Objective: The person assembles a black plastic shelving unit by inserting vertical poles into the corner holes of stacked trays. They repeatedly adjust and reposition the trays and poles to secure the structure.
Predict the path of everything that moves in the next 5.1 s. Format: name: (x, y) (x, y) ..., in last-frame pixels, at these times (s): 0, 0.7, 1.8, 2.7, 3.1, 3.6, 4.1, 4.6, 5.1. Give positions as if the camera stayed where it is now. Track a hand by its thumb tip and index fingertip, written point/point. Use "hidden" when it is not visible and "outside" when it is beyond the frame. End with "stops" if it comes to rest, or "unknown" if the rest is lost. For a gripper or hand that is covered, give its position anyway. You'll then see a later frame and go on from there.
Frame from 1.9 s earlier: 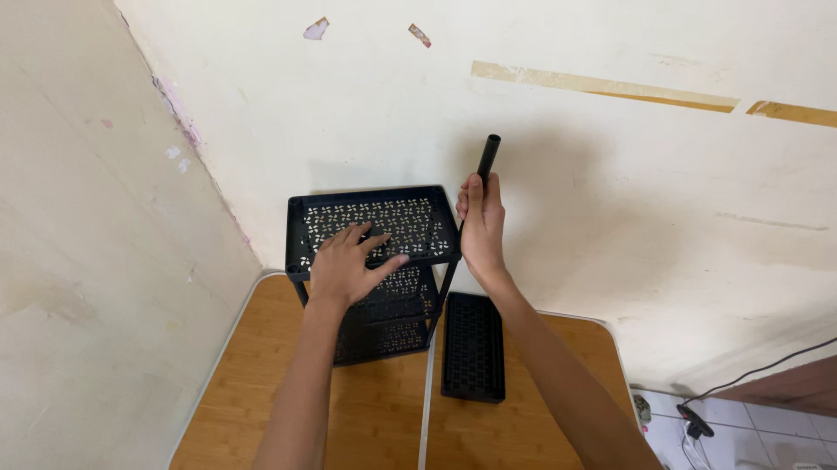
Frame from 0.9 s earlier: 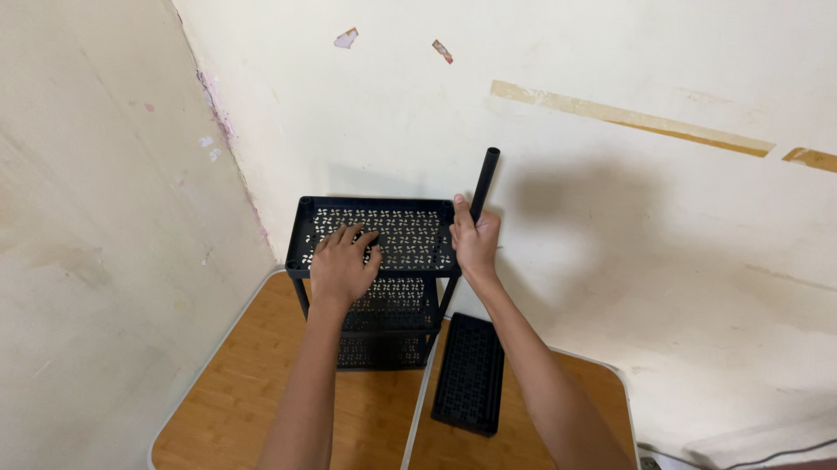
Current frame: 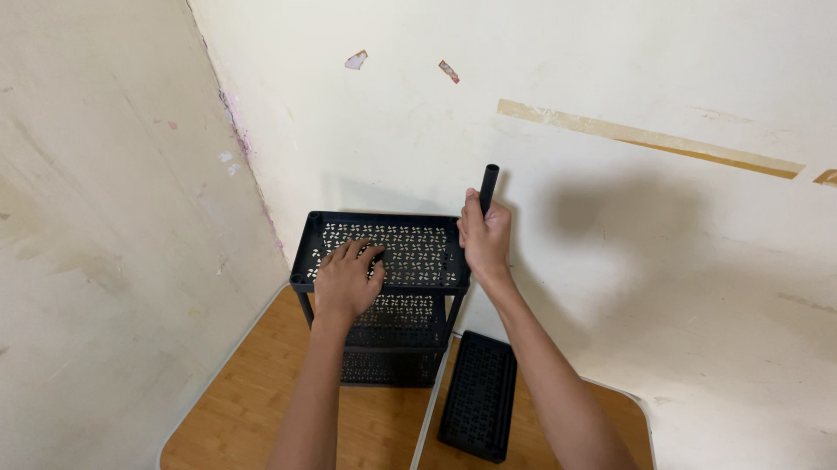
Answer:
right hand: (469, 188)/(472, 224) (466, 228)/(462, 260) (491, 150)/(474, 179) (496, 169)/(481, 196) (462, 224)/(455, 248) (460, 225)/(479, 255) (460, 233)/(455, 265) (458, 233)/(462, 264) (453, 241)/(466, 274)

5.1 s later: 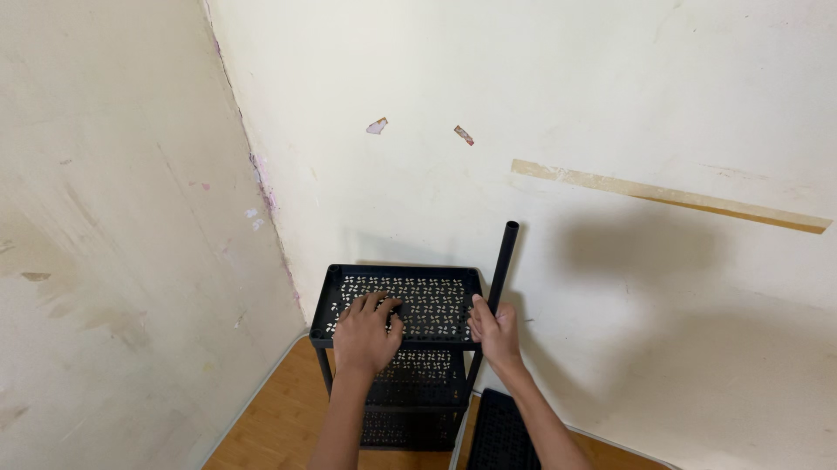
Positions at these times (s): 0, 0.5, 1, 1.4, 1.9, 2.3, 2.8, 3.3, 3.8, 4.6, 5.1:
right hand: (475, 295)/(488, 329) (490, 272)/(486, 288) (486, 265)/(505, 295) (487, 281)/(475, 295) (481, 283)/(502, 314) (488, 286)/(481, 299) (482, 282)/(501, 309) (503, 249)/(493, 250) (509, 229)/(497, 250) (485, 284)/(482, 320) (483, 288)/(483, 320)

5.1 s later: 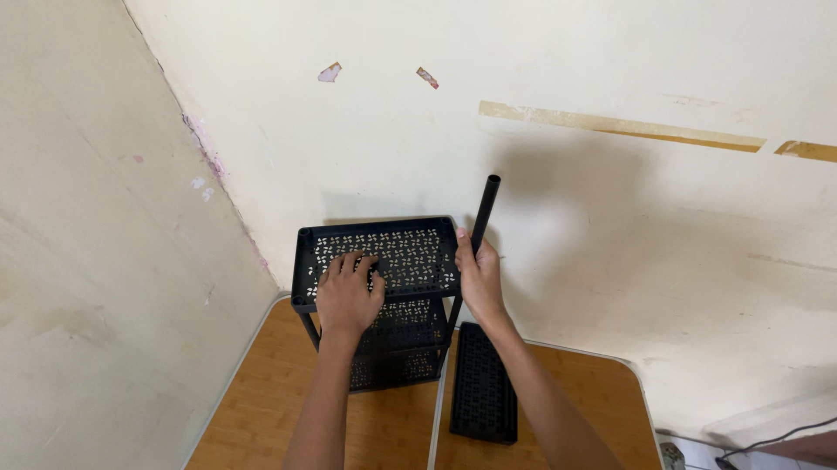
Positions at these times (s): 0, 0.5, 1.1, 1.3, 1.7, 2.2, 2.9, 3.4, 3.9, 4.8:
black plastic tiered shelving unit: (382, 303) (381, 309) (381, 325) stops
black plastic pole: (477, 234) (472, 233) (463, 218) (461, 222) (456, 219) (458, 221) (468, 227) (463, 231) (460, 227) (460, 222)
left hand: (374, 274)/(370, 259) (369, 280)/(366, 265) (368, 297)/(357, 284) stops
right hand: (458, 233)/(462, 264) (450, 235)/(467, 270) (440, 226)/(459, 252) (456, 238)/(448, 251) (435, 232)/(453, 264) (437, 237)/(460, 268) (465, 157)/(468, 202) (457, 193)/(448, 216) (445, 218)/(443, 240) (439, 219)/(465, 241)

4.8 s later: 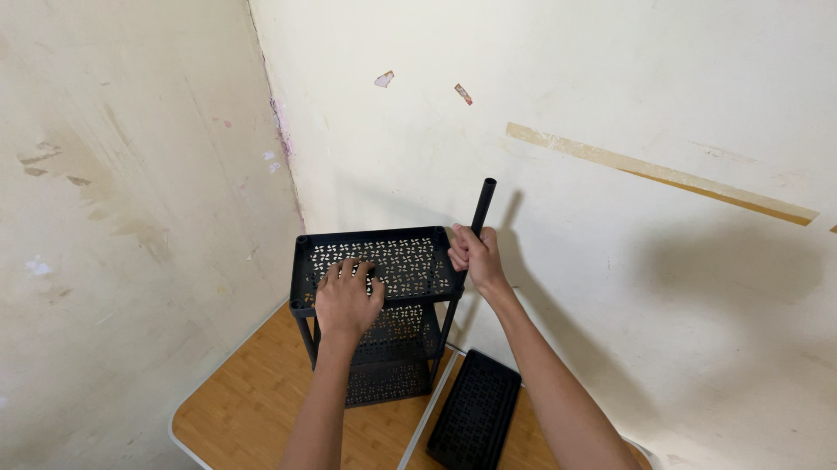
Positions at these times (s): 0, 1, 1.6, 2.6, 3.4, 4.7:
black plastic tiered shelving unit: (379, 313) (380, 315) (379, 314) (380, 313) (377, 306) (384, 333)
black plastic pole: (475, 232) (476, 233) (472, 234) (473, 230) (469, 241) (413, 307)
left hand: (373, 280)/(366, 268) (376, 279)/(368, 267) (375, 281)/(366, 268) (375, 276)/(366, 266) (368, 281)/(371, 259) (344, 295)/(312, 275)
right hand: (456, 225)/(476, 251) (469, 207)/(468, 204) (460, 203)/(468, 238) (478, 194)/(465, 206) (502, 188)/(475, 223) (432, 274)/(429, 281)

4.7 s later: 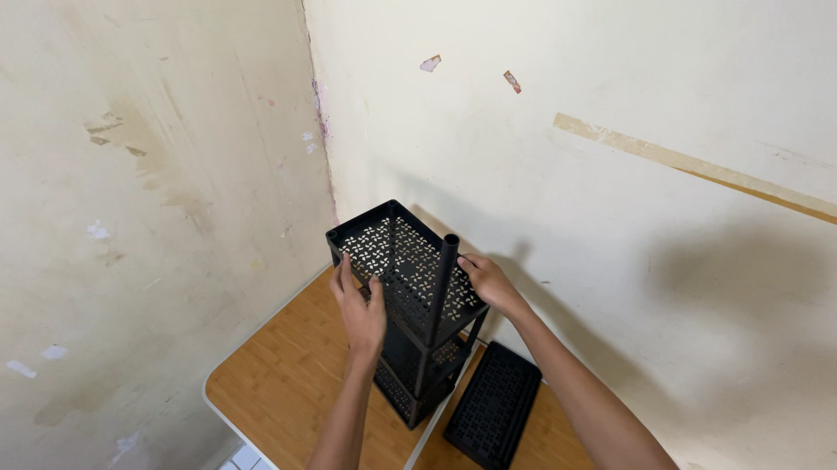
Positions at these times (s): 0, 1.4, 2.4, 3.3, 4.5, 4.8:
black plastic tiered shelving unit: (409, 313) (401, 292) (398, 289) (399, 294) (357, 297) (357, 296)
black plastic pole: (439, 290) (362, 254) (347, 238) (347, 244) (241, 210) (239, 204)
left hand: (373, 272)/(343, 251) (356, 246)/(349, 226) (365, 238)/(362, 273) (374, 255)/(342, 249) (267, 224)/(268, 225) (270, 232)/(262, 224)
right hand: (461, 258)/(456, 265) (438, 268)/(442, 234) (438, 271)/(419, 246) (444, 271)/(441, 250) (402, 263)/(391, 252) (393, 267)/(385, 246)

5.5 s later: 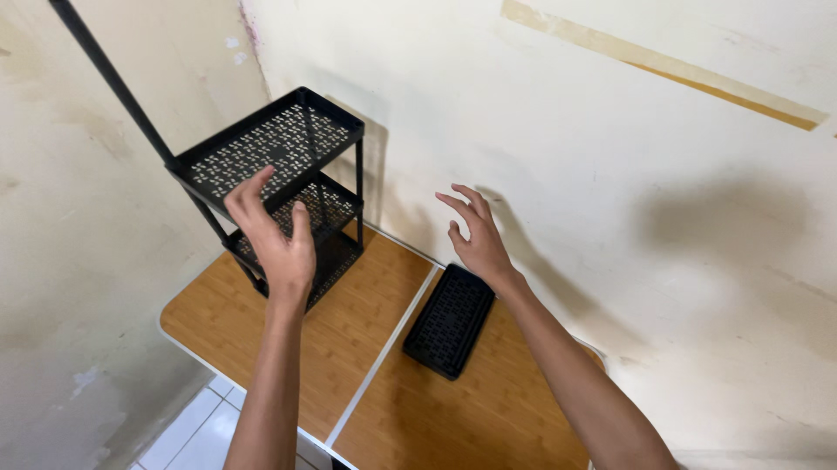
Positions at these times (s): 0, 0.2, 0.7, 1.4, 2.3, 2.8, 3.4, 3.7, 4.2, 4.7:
black plastic pole: hidden hidden hidden hidden (449, 286) (447, 239) (400, 279) (392, 252) (338, 181) (299, 131)
left hand: (298, 208)/(269, 172) (377, 249)/(371, 225) (419, 322)/(420, 311) (442, 327)/(435, 320) (443, 305)/(436, 298) (423, 294)/(423, 287) (367, 235)/(367, 209) (358, 226)/(352, 226) (308, 161)/(303, 153) (232, 93)/(237, 90)
right hand: (451, 225)/(436, 197) (491, 256)/(484, 225) (486, 314)/(486, 288) (463, 321)/(462, 294) (455, 281)/(448, 283) (468, 211)/(446, 211) (409, 275)/(394, 289) (400, 252)/(382, 264) (345, 196)/(341, 189) (334, 154)/(340, 162)

